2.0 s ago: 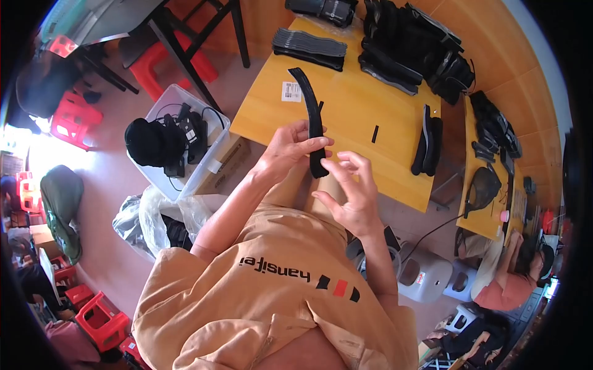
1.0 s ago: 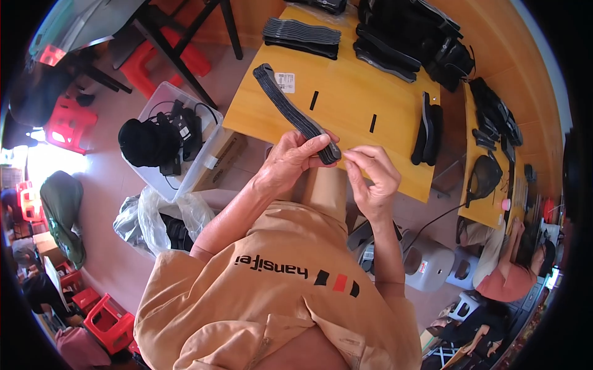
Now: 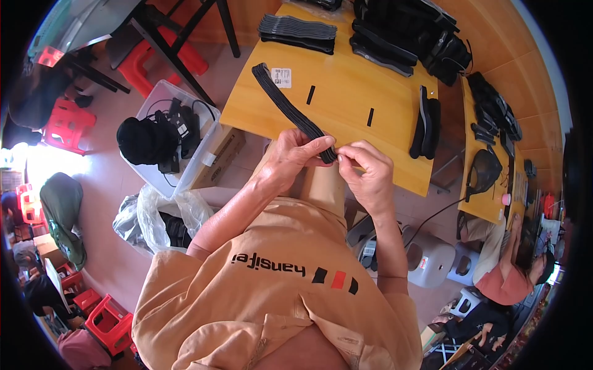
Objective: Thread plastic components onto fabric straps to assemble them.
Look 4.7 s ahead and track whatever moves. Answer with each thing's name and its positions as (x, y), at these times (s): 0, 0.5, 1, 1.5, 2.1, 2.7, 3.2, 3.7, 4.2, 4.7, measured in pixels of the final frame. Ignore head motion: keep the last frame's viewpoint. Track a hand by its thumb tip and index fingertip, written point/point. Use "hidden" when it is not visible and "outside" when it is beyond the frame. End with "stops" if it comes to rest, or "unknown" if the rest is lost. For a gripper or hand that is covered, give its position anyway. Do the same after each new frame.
bundle of dark gray straps: (293, 113) (297, 114) (316, 119) (308, 115) (310, 114) (327, 122) (334, 125) (339, 121) (338, 116) (344, 114)
left hand: (329, 137)/(331, 142) (334, 154)/(333, 141) (336, 151)/(338, 140) (336, 148)/(336, 138) (337, 143)/(334, 148) (327, 152)/(305, 155) (321, 149)/(318, 163) (324, 151)/(315, 164) (316, 157)/(313, 156) (320, 151)/(316, 147)
right hand: (342, 157)/(341, 151) (343, 158)/(342, 149) (349, 166)/(349, 158) (345, 163)/(346, 157) (344, 158)/(345, 154) (325, 152)/(327, 154) (334, 154)/(331, 155) (328, 159)/(333, 158) (329, 158)/(332, 154) (334, 152)/(336, 150)

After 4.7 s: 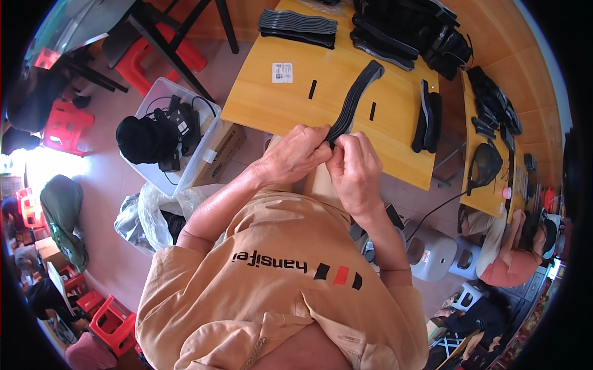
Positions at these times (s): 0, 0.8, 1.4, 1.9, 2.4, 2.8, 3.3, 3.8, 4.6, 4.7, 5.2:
bundle of dark gray straps: (348, 107) (341, 115) (342, 108) (340, 129) (336, 127) (322, 130) (330, 115) (350, 142) (257, 95) stops
gray strap with plastic loop: hidden hidden hidden hidden hidden hidden hidden (400, 99) (401, 129) (397, 134) (350, 135)
left hand: (325, 145)/(321, 141) (336, 142)/(326, 147) (334, 130)/(322, 150) (326, 133)/(324, 154) (332, 126)/(335, 156) (321, 138)/(317, 162) (335, 128)/(334, 152) (329, 162)/(314, 184) (255, 111)/(252, 137) (247, 111)/(239, 134) (339, 145)/(335, 145)
right hand: (339, 145)/(341, 143) (342, 146)/(343, 147) (337, 139)/(347, 141) (370, 129)/(368, 142) (342, 143)/(347, 157) (412, 111)/(404, 121) (349, 119)/(343, 120) (430, 73)/(422, 75) (444, 119)/(436, 120) (435, 127)/(428, 125) (380, 137)/(376, 127)

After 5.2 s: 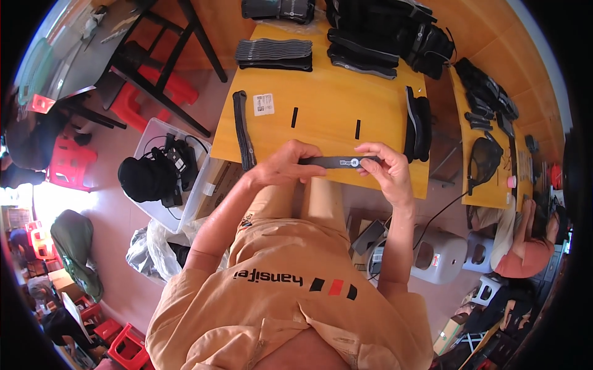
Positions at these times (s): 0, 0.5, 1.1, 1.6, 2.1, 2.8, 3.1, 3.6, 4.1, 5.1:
gray strap with plastic loop: (332, 162) (320, 129) (325, 113) stops
left hand: (323, 172)/(320, 172) (298, 125)/(293, 130) (301, 107)/(294, 108) (300, 105)/(294, 105) (298, 106)/(292, 104) (296, 107)/(290, 101) (293, 105)/(288, 99) (286, 100)/(282, 93) (199, 141)/(202, 138) (273, 176)/(259, 169)
right hand: (361, 160)/(357, 149) (355, 137)/(355, 139) (357, 119)/(359, 123) (358, 120)/(360, 123) (358, 119)/(360, 123) (361, 118)/(365, 122) (361, 118)/(363, 121) (373, 118)/(373, 116) stops

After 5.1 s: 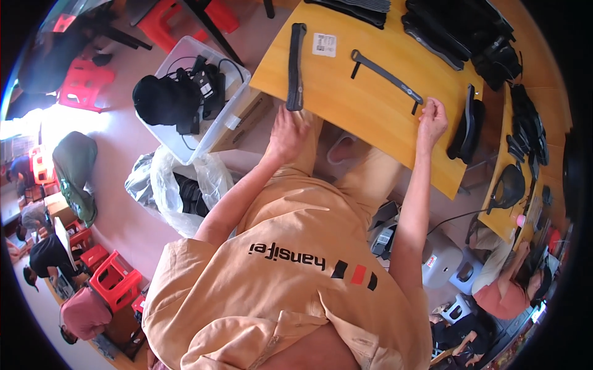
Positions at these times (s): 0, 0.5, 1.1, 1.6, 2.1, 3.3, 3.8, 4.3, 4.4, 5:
left hand: (307, 125)/(292, 114) (308, 148)/(314, 125) (353, 204)/(358, 196) (332, 173)/(325, 170) (293, 168)/(289, 164) (237, 201)/(242, 200) (238, 224)/(244, 222) (248, 184)/(249, 182) (249, 154)/(252, 154) (271, 91)/(284, 104)
right hand: (430, 100)/(427, 99) (428, 101)/(426, 99) (427, 101)/(423, 100) (428, 100)/(424, 99) (373, 163)/(371, 162) (362, 224)/(359, 223) (353, 247)/(348, 246) (364, 234)/(364, 233) (370, 217)/(373, 215) (296, 106)/(294, 79)

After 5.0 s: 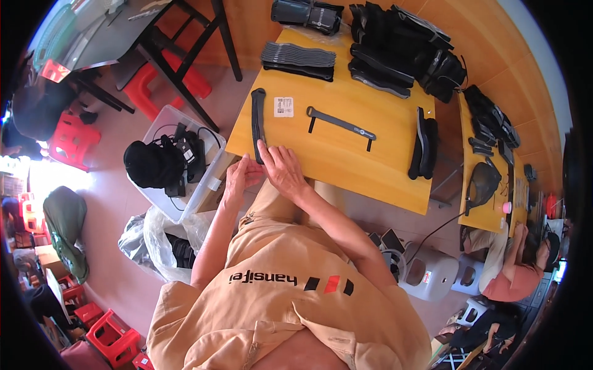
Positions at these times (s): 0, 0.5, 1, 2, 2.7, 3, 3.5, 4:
bundle of dark gray straps: (258, 127) (295, 129) (314, 140) (315, 138) (308, 130) (312, 139) (315, 135) (333, 174)
left hand: (246, 153)/(259, 163) (305, 147)/(321, 157) (327, 154)/(334, 166) (329, 155)/(337, 168) (324, 150)/(329, 176) (328, 158)/(323, 180) (329, 167)/(321, 194) (331, 202)/(311, 226)
right hand: (269, 163)/(264, 141) (315, 187)/(319, 160) (337, 187)/(336, 175) (341, 181)/(339, 173) (338, 168)/(337, 169) (338, 170)/(338, 171) (335, 168)/(336, 169) (331, 212)/(342, 217)

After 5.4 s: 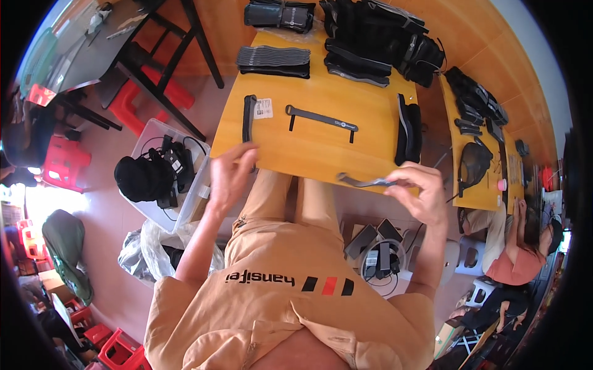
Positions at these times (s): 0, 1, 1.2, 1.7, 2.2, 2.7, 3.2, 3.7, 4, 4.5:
gray strap with plastic loop: (372, 183) (319, 124) stops
left hand: (256, 153)/(257, 150) (294, 117)/(291, 121) (294, 116)/(290, 115) (293, 115)/(286, 114) (291, 115)/(285, 115) (291, 114)/(284, 113) (291, 114)/(284, 113) (290, 113)/(284, 112) (289, 113)/(281, 112) (282, 108)/(277, 109)
right hand: (390, 182)/(391, 176) (353, 134)/(352, 134) (352, 133)/(353, 132) (352, 132)/(354, 130) (351, 132)/(353, 131) (351, 132)/(353, 132) (351, 132)/(353, 132) (351, 132)/(353, 132) (351, 131)/(354, 132) (372, 138)/(371, 138)

